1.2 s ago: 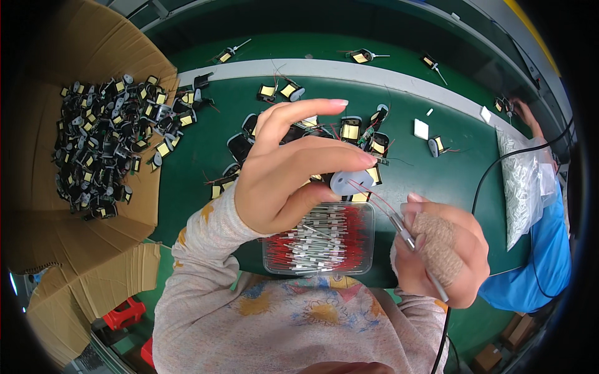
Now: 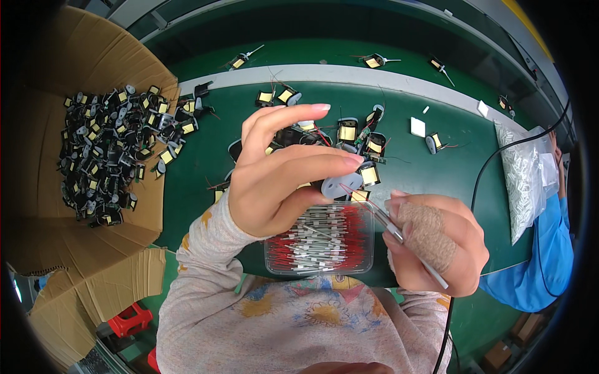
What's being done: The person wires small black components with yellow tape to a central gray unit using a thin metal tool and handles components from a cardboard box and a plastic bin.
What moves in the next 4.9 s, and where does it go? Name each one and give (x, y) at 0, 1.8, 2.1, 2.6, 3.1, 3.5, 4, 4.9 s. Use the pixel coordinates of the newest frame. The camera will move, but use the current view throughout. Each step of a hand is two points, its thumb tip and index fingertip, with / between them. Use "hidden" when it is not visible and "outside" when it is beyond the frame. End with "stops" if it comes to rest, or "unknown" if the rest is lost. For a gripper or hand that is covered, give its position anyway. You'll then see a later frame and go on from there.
black battery housing with gray cap: hidden (340, 185) (336, 195) (326, 169) (333, 56) (283, 62) stops
metal rod with red wires: (404, 239) (372, 193) (359, 199) (356, 170) (366, 53) (299, 52) stops
right hand: (385, 227)/(400, 227) (377, 199)/(383, 177) (378, 223)/(373, 191) (362, 177)/(357, 159) (422, 99)/(423, 76) (396, 174)/(392, 159) (337, 219)/(334, 206) (334, 234)/(329, 221)

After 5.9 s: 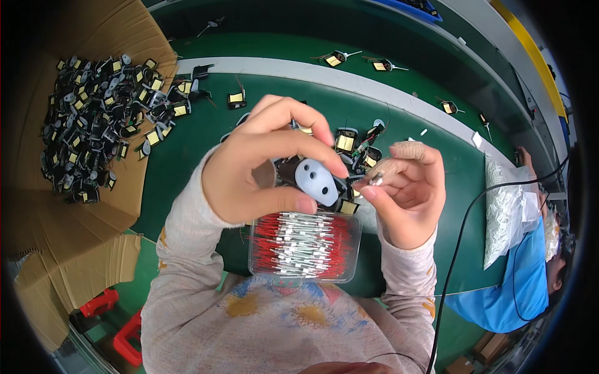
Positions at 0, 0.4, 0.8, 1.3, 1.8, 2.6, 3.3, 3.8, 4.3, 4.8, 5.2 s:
black battery housing with gray cap: (307, 178) (311, 204) (318, 199) (344, 186) (347, 203) (341, 202) (346, 204) (343, 201) (342, 202) (342, 216) (343, 208)
metal rod with red wires: (374, 180) (363, 181) (379, 191) (456, 224) (433, 233) (397, 263) (407, 258) (403, 261) (404, 265) (396, 250) (376, 215)
left hand: (318, 224)/(325, 171) (317, 237)/(331, 201) (324, 235)/(337, 203) (348, 213)/(360, 173) (353, 221)/(353, 186) (345, 214)/(343, 187) (342, 211)/(350, 189) (342, 208)/(348, 184) (340, 210)/(348, 187) (339, 223)/(347, 197) (347, 227)/(335, 205)
right hand: (365, 186)/(392, 147) (379, 184)/(383, 160) (373, 198)/(391, 153) (437, 217)/(447, 207) (400, 233)/(422, 222) (379, 250)/(402, 249) (381, 244)/(406, 236) (382, 242)/(407, 237) (378, 248)/(404, 242) (375, 235)/(391, 225) (385, 237)/(391, 209)

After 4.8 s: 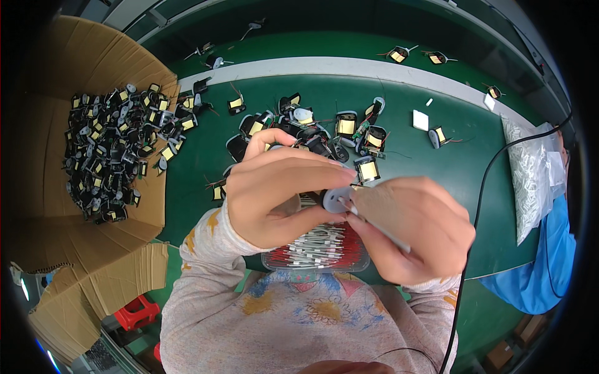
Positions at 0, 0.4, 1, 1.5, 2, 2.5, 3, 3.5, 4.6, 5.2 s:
black battery housing with gray cap: (335, 199) (333, 190) (320, 169) (309, 28) (308, 62) stops
metal rod with red wires: (376, 226) (356, 190) (368, 171) (341, 28) (333, 43) (325, 59) (316, 78) stops
black battery housing with gray cap: (346, 124) (346, 124) (346, 124) (346, 124) (344, 107) (302, 80) (288, 143) (324, 190) (324, 184) (325, 180)
metal rod with red wires: hidden hidden hidden hidden hidden hidden (399, 161) (389, 151) (418, 208) (395, 241)
left hand: (332, 206)/(327, 177) (335, 209)/(316, 186) (331, 181)/(318, 161) (325, 39)/(315, 19) (332, 99)/(343, 98) (320, 81)/(318, 69) (310, 155)/(312, 122) (338, 227)/(347, 189) (338, 196)/(322, 163) (334, 188)/(319, 161)
right hand: (364, 213)/(371, 199) (382, 215)/(373, 182) (371, 174)/(364, 155) (446, 91)/(452, 61) (385, 189)/(381, 163) (338, 239)/(334, 229) (384, 177)/(371, 160) (371, 161)/(365, 140) (383, 205)/(407, 188) (379, 221)/(390, 211)

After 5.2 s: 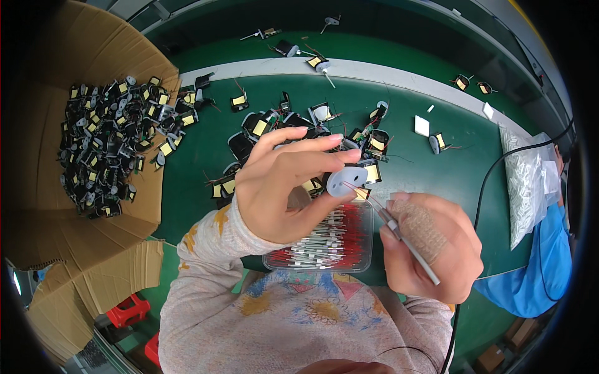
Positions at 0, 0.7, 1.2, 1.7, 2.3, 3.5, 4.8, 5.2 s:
black battery housing with gray cap: (343, 181) (343, 183) (345, 194) (343, 201) (327, 168) (394, 43) stops
metal rod with red wires: (406, 242) (384, 252) (381, 218) (367, 201) (383, 169) hidden hidden hidden
black battery housing with gray cap: (319, 112) (319, 112) (319, 112) (319, 112) (319, 112) (328, 113) hidden (281, 145)
left hand: (343, 189)/(334, 161) (337, 185)/(330, 163) (340, 195)/(337, 174) (338, 213)/(327, 197) (334, 180)/(324, 155) (311, 117)/(324, 108) outside (251, 167)/(273, 125)
right hand: (390, 222)/(404, 213) (371, 227)/(387, 228) (373, 218)/(381, 202) (385, 232)/(380, 195) (371, 168)/(370, 150) (399, 203)/(393, 188) (415, 185)/(413, 174) (357, 222)/(349, 216)

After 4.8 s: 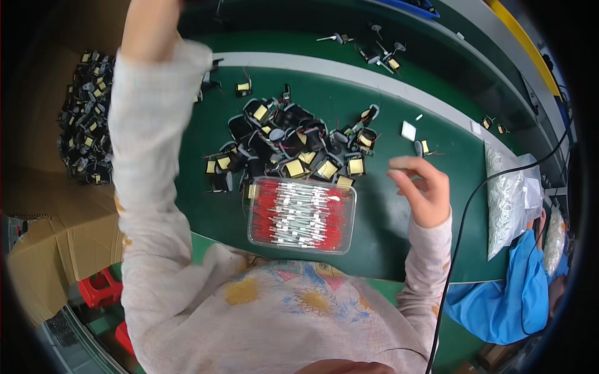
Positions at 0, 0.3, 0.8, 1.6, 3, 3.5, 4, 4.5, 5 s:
black battery housing with gray cap: hidden (255, 145) (249, 126) (307, 181) (325, 165) (330, 167) (331, 167) (334, 177) (324, 173)
metal rod with red wires: hidden hidden hidden (365, 151) (401, 210) (380, 226) (381, 221) (363, 203) (348, 184)
left hand: outside (260, 131)/(282, 104) (276, 106)/(300, 90) (307, 219)/(328, 188) (330, 194)/(334, 163) (330, 191)/(330, 160) (329, 186)/(326, 159) (326, 189)/(336, 163) (329, 188)/(324, 173)
right hand: (396, 180)/(395, 171) (340, 210)/(333, 202) (331, 214)/(323, 204) (342, 176)/(345, 158) (368, 199)/(389, 189) (362, 208)/(379, 200) (361, 206)/(383, 194) (350, 194)/(360, 178) (368, 215)/(365, 175)

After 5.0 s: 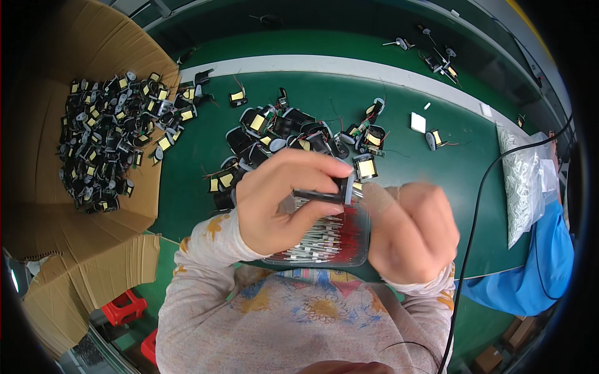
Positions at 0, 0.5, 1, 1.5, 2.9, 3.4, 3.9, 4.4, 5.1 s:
black battery housing with gray cap: (329, 191) (320, 179) (321, 37) (329, 55) stops
metal rod with red wires: (358, 193) (349, 178) (334, 36) (349, 46) stops
black battery housing with gray cap: (283, 98) (283, 98) (285, 96) (287, 93) (273, 165) (314, 189) (313, 169) (325, 178) (328, 178)
metal rod with red wires: hidden hidden hidden hidden (384, 143) (375, 153) (420, 199) (408, 211) (378, 231)
left hand: (337, 200)/(330, 187) (334, 191)/(318, 171) (319, 53)/(321, 34) (292, 101)/(291, 89) (294, 187)/(317, 152) (326, 220)/(343, 185) (328, 190)/(330, 153) (327, 194)/(332, 166) (314, 191)/(331, 163)
right hand: (384, 225)/(377, 184) (361, 184)/(357, 168) (416, 134)/(425, 98) (360, 190)/(354, 169) (376, 152)/(372, 142) (365, 160)/(366, 148) (390, 203)/(409, 189) (371, 214)/(392, 193) (358, 219)/(374, 204)

